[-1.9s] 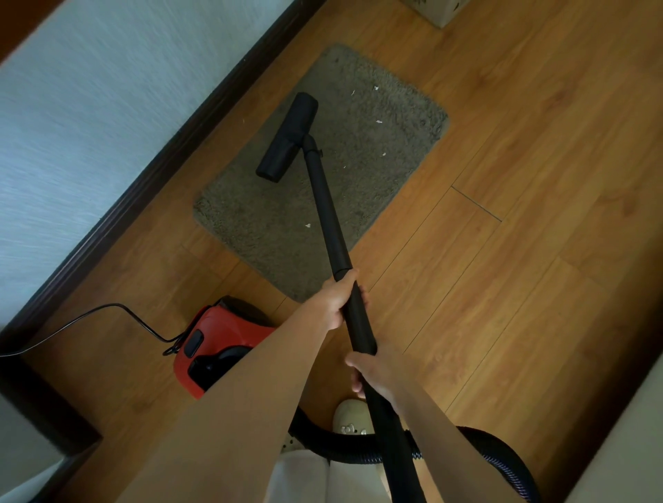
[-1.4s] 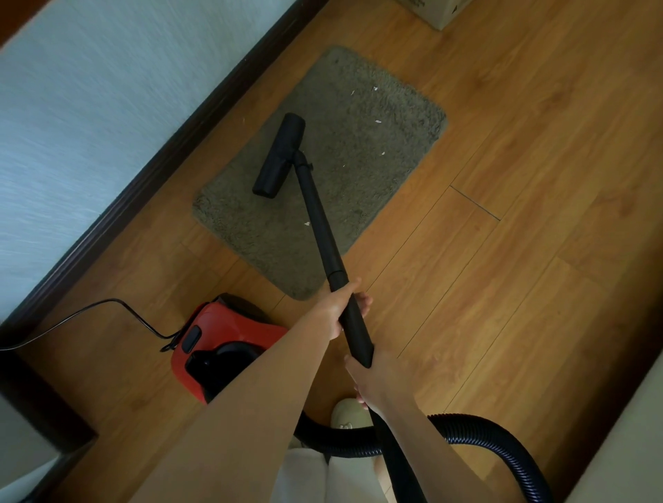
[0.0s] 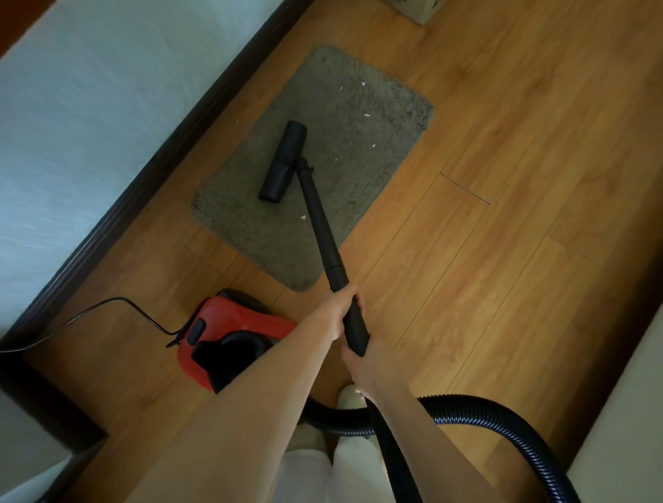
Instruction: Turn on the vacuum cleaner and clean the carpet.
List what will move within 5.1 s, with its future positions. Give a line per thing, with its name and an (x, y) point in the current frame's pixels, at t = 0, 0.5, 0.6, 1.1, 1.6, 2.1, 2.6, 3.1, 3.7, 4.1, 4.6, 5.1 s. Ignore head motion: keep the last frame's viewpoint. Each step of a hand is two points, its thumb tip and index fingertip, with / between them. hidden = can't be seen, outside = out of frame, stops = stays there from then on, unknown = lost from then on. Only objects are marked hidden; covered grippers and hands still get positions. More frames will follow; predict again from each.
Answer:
black vacuum wand with floor nozzle and hose: (334, 264) (332, 265) (338, 265) (317, 265) (343, 268) (349, 257) (386, 286) (383, 293) (355, 308) (379, 327) (340, 337) (352, 330)
left hand: (361, 295)/(357, 296) (357, 285)/(352, 290) (363, 285)/(356, 288) (344, 284)/(340, 291) (368, 288)/(365, 294) (374, 278)/(370, 284) (410, 312)/(403, 317) (408, 318)/(403, 325) (382, 330)/(378, 336) (407, 353)/(405, 358) (370, 358)/(370, 367) (384, 352)/(380, 359)
right hand: (341, 346)/(355, 353) (338, 337)/(352, 347) (344, 337)/(357, 346) (328, 336)/(343, 345) (353, 340)/(368, 349) (359, 332)/(372, 336) (391, 367)/(405, 371) (390, 378)/(404, 381) (370, 390)/(384, 390) (397, 418)/(411, 417) (364, 431)/(381, 424) (375, 423)/(391, 417)

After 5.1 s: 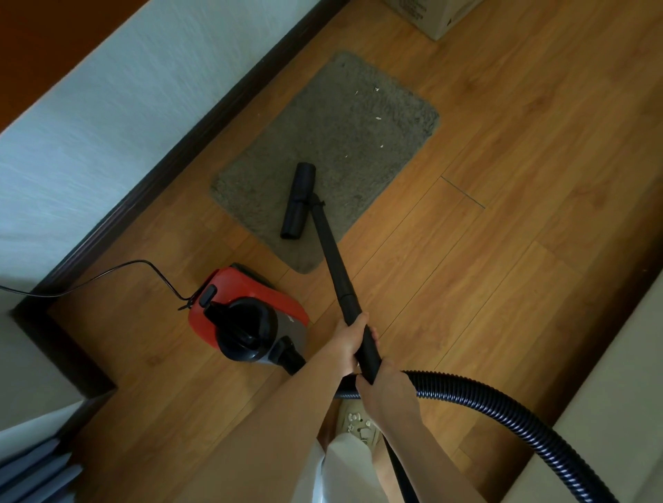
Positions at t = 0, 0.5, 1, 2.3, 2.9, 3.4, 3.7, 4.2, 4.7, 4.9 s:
black vacuum wand with floor nozzle and hose: (346, 295) (341, 245) (338, 223) (371, 249) (379, 259) (328, 236) (334, 228) (379, 251) (350, 226) (334, 216)
left hand: (373, 316)/(368, 323) (363, 267)/(361, 272) (357, 244)/(356, 247) (389, 273)/(386, 277) (396, 283)/(393, 287) (349, 258)/(346, 264) (355, 251)/(352, 257) (399, 275)/(395, 279) (369, 247)/(368, 255) (357, 233)/(349, 239)
right hand: (359, 369)/(373, 367) (347, 309)/(361, 315) (341, 283)/(354, 287) (370, 314)/(382, 320) (377, 327)/(388, 334) (333, 299)/(346, 301) (337, 291)/(351, 294) (378, 320)/(388, 324) (355, 291)/(366, 296) (341, 276)/(353, 279)

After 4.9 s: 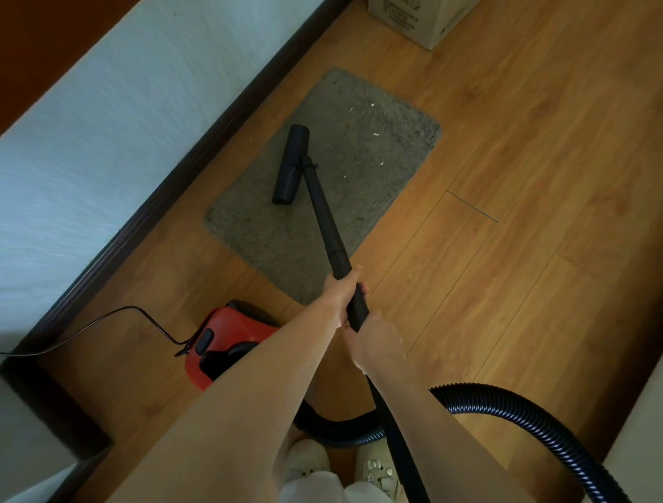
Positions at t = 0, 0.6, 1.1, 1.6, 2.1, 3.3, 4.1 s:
black vacuum wand with floor nozzle and hose: (337, 252) (365, 252) (381, 270) (384, 269) (429, 270) (419, 160) (429, 156)
left hand: (363, 269)/(355, 275) (389, 275)/(385, 278) (406, 297)/(397, 297) (408, 294)/(402, 297) (452, 300)/(443, 300) (443, 178)/(431, 189) (449, 177)/(439, 184)
right hand: (349, 323)/(363, 324) (370, 323)/(382, 325) (386, 350)/(399, 355) (391, 343)/(403, 346) (429, 355)/(440, 361) (430, 215)/(438, 212) (441, 209)/(450, 214)

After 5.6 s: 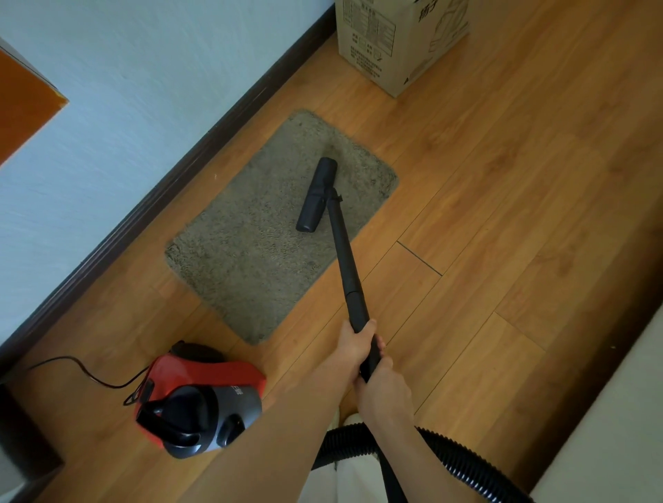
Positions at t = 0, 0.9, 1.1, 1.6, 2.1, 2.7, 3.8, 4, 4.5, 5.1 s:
black vacuum wand with floor nozzle and hose: (354, 294) (392, 319) (373, 315) (362, 321) (368, 316) (261, 321) (342, 301) (361, 300) (371, 300) (306, 286)
left hand: (375, 321)/(370, 323) (413, 353)/(405, 353) (395, 348)/(388, 348) (385, 349)/(379, 350) (393, 349)/(387, 349) (293, 342)/(289, 342) (368, 326)/(362, 328) (384, 327)/(378, 329) (392, 330)/(384, 329) (330, 308)/(326, 312)
right hand: (362, 369)/(374, 365) (391, 403)/(406, 402) (378, 399)/(392, 395) (373, 402)/(386, 396) (374, 406)/(392, 390) (286, 391)/(302, 378) (360, 375)/(373, 367) (376, 377)/(388, 369) (379, 377)/(393, 371) (320, 351)/(334, 344)

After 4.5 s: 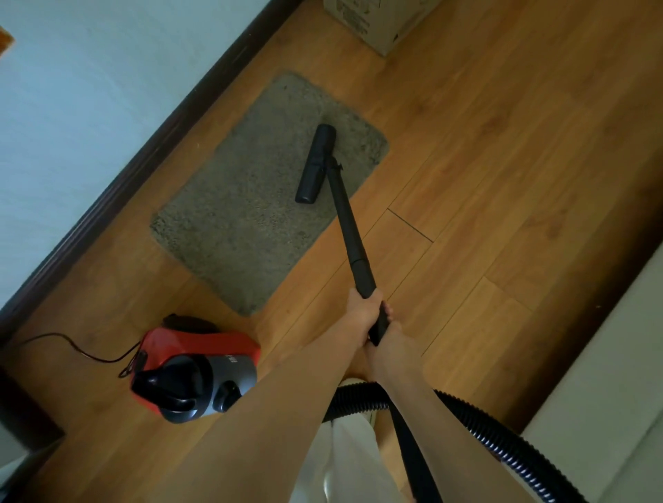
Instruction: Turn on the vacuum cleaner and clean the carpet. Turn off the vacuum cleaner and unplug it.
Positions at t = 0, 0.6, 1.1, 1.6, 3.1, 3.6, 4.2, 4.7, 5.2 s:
black vacuum wand with floor nozzle and hose: (359, 262) (293, 250) (321, 264) (319, 273) (193, 348) (200, 349) (203, 342) (205, 348) (198, 357)
left hand: (381, 291)/(373, 291) (319, 272)/(315, 276) (347, 286)/(341, 290) (347, 294)/(341, 297) (154, 385)/(165, 378) (161, 367)/(144, 356) (157, 359)/(142, 360) (145, 361)/(134, 358) (143, 374)/(135, 363)
right hand: (368, 336)/(382, 330) (310, 314)/(323, 307) (336, 332)/(351, 325) (337, 348)/(354, 341) (230, 407)/(243, 400) (232, 405)/(241, 402) (234, 397)/(242, 395) (237, 406)/(245, 402) (232, 418)/(242, 415)

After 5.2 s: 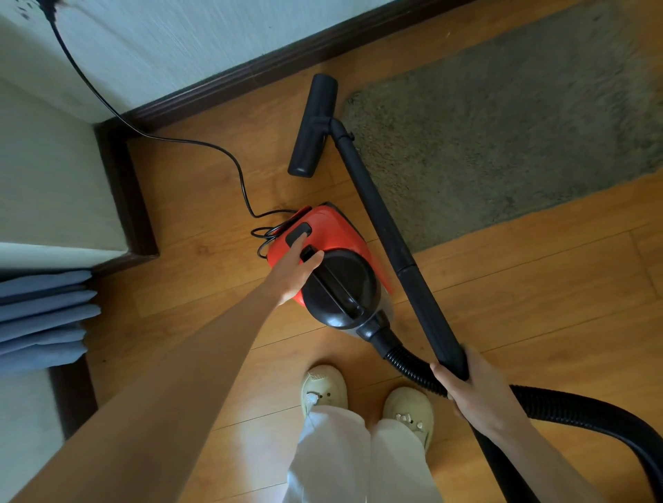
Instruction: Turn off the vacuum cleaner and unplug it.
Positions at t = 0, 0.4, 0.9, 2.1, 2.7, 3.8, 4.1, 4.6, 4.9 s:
black vacuum wand with floor nozzle and hose: (407, 271) (402, 274) (405, 279) (420, 243) (413, 248) (413, 267) (413, 274) (415, 274) (418, 272)
left hand: (325, 250)/(305, 232) (311, 256)/(314, 244) (425, 297)/(426, 310) (448, 261)/(427, 266) (441, 292)/(427, 280) (449, 330)/(435, 320) (453, 331)/(445, 327) (446, 332)/(448, 330) (433, 328)/(433, 324)
right hand: (430, 364)/(440, 368) (428, 377)/(438, 378) (448, 403)/(457, 399) (483, 386)/(508, 383) (469, 349)/(489, 345) (461, 366)/(473, 343) (453, 364)/(467, 339) (455, 368)/(466, 331) (474, 346)/(476, 326)

